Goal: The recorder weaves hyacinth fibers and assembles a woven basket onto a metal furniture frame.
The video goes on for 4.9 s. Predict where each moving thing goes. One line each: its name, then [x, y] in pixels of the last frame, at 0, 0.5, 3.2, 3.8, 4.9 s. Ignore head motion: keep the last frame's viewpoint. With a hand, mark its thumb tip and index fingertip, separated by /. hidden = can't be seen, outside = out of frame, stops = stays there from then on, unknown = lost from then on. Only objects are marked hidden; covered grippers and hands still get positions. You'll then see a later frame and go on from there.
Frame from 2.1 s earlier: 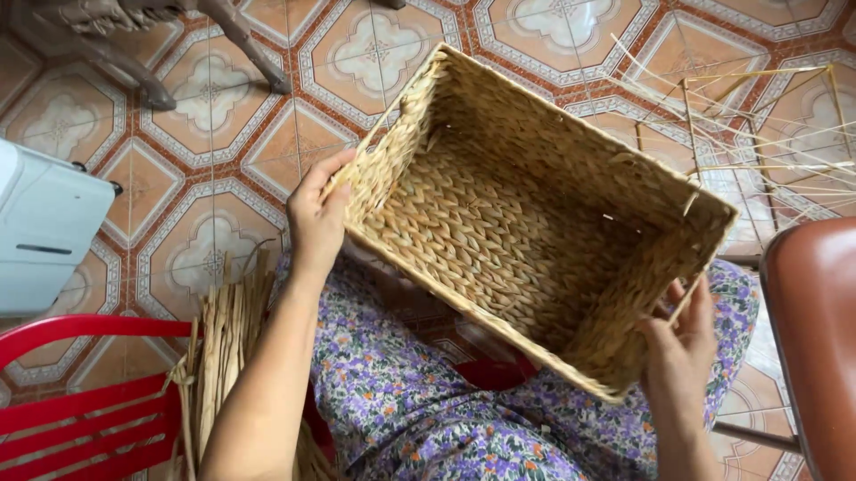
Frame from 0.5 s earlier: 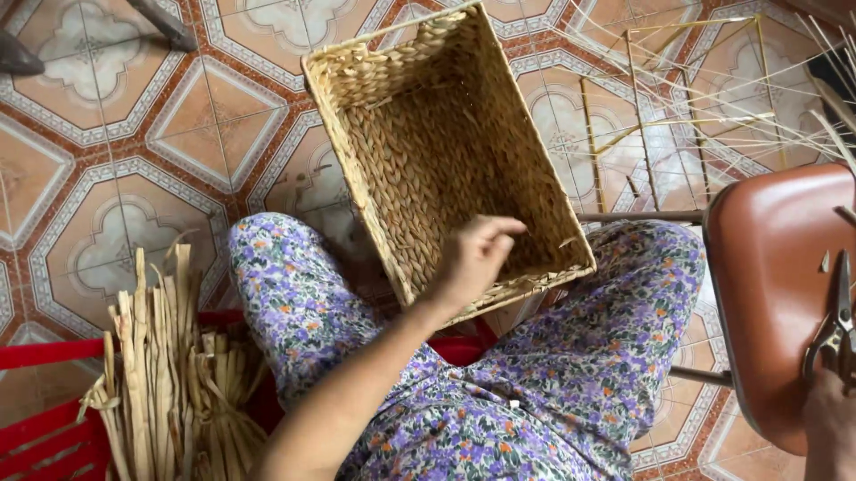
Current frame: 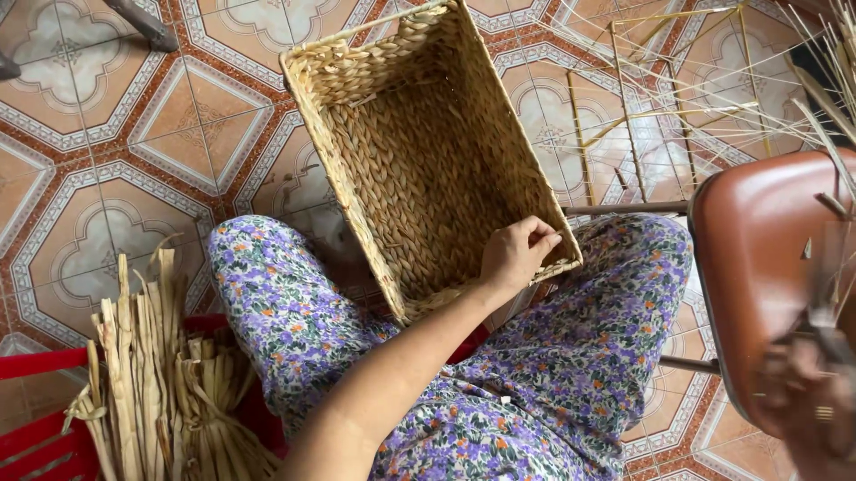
woven hyacinth basket: [431, 160] [431, 159] [427, 141] [96, 41] [213, 66]
scissors: [819, 321] [627, 308] hidden hidden hidden
left hand: [559, 237]/[550, 237] [557, 236]/[550, 241] [480, 266]/[470, 273] outside [195, 183]/[203, 170]
right hand: [794, 366]/[769, 347] [647, 314]/[608, 302] unknown

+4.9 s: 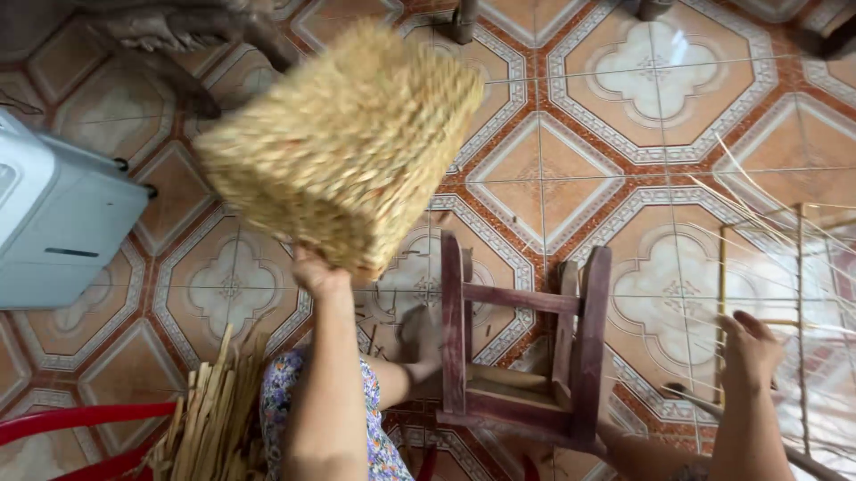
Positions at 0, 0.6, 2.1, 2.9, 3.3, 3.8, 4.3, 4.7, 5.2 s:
woven hyacinth basket: [341, 147] [337, 194] [538, 128] [270, 222] [269, 287] [245, 333] stops
yellow metal frame with strings: [792, 314] [792, 314] outside [599, 202] [453, 302] [460, 400] outside outside outside
left hand: [296, 246]/[305, 237] [363, 232]/[365, 219] [469, 155]/[473, 134] [253, 234]/[260, 212] [344, 300]/[340, 289] [385, 243]/[403, 228] [337, 356]/[362, 292] [364, 397]/[375, 348] [344, 432]/[357, 380]
right hand: [718, 318]/[731, 310] [649, 300]/[647, 286] [811, 276]/[818, 271] [759, 231]/[760, 225] [591, 371]/[593, 360] [585, 353]/[586, 341] [593, 456]/[592, 447] outside/[548, 471] [543, 471]/[544, 461]

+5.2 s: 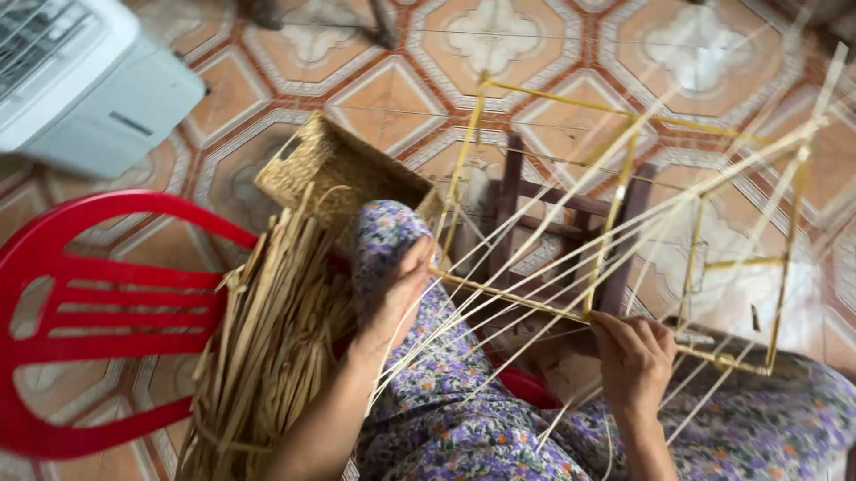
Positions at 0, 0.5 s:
left hand: [423, 265]/[428, 239] [397, 252]/[395, 229]

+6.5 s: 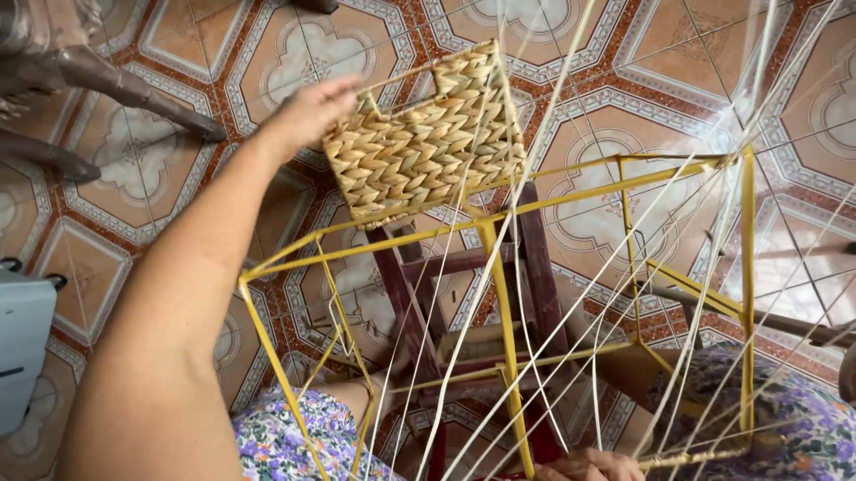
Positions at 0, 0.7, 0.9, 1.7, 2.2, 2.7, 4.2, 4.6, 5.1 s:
woven hyacinth basket: [425, 136] [437, 131] [436, 147] [440, 164] stops
yellow metal frame with strings: [502, 314] [524, 327] [529, 339] [509, 333] [495, 359] [500, 415] [511, 366] [511, 426] [516, 392]
left hand: [355, 100]/[362, 78] [343, 124]/[357, 81] [343, 133]/[361, 91] [310, 155]/[304, 120] [260, 418]/[262, 398] outside outside outside outside
right hand: [549, 467]/[558, 465] [554, 474]/[551, 465] outside/[559, 475] [546, 470]/[542, 445] [531, 471]/[528, 453] outside outside outside outside

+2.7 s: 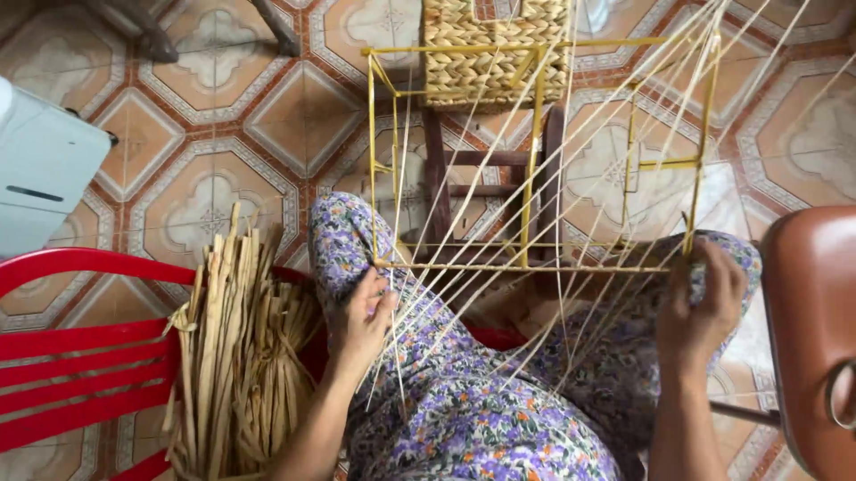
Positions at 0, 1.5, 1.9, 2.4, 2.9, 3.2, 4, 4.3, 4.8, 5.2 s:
yellow metal frame with strings: [538, 154] [539, 163] [543, 161] [544, 165] [534, 168] [533, 164] [521, 171] [510, 167] [529, 179] [544, 173]
single dried hyacinth strand: hidden hidden hidden hidden hidden hidden [230, 330] [215, 318] [509, 282] [544, 285]
left hand: [394, 296]/[374, 269] [470, 347]/[471, 323] [449, 341]/[463, 324] [480, 346]/[483, 331] [502, 349]/[512, 339] [499, 371]/[482, 376] [244, 338]/[231, 338] [218, 334]/[219, 329] [403, 323]/[407, 304] [390, 279]/[387, 273]
right hand: [667, 271]/[681, 242] [534, 304]/[517, 308] [575, 336]/[546, 324] [606, 433]/[601, 426] [616, 319]/[627, 300] [519, 328]/[522, 281] [535, 295]/[533, 268] [525, 276]/[521, 250] [639, 245]/[623, 240] [561, 251]/[557, 236]

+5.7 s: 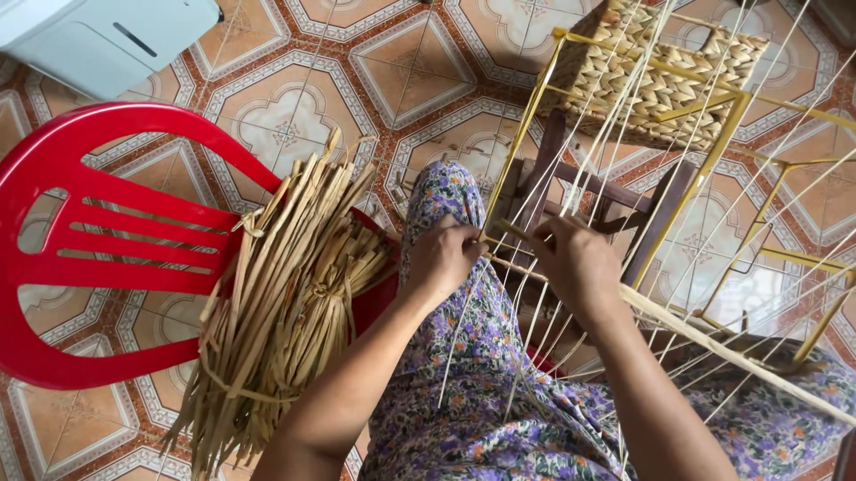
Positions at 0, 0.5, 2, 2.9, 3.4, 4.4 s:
woven hyacinth basket: [662, 77] [662, 77] [662, 77] [662, 77] [645, 68] [639, 99]
yellow metal frame with strings: [695, 194] [682, 194] [686, 195] [675, 198] [674, 195] [667, 208]
single dried hyacinth strand: [675, 325] [651, 343] [626, 317] [584, 293] [575, 287] [571, 308]
left hand: [482, 246]/[473, 238] [477, 237]/[469, 200] [447, 228]/[444, 221] [439, 241]/[427, 238] [440, 234]/[430, 233] [430, 243]/[418, 240]
right hand: [531, 240]/[542, 241] [501, 234]/[497, 225] [529, 257]/[535, 243] [811, 206]/[797, 199] [705, 112]/[701, 119] [704, 142]/[733, 124]

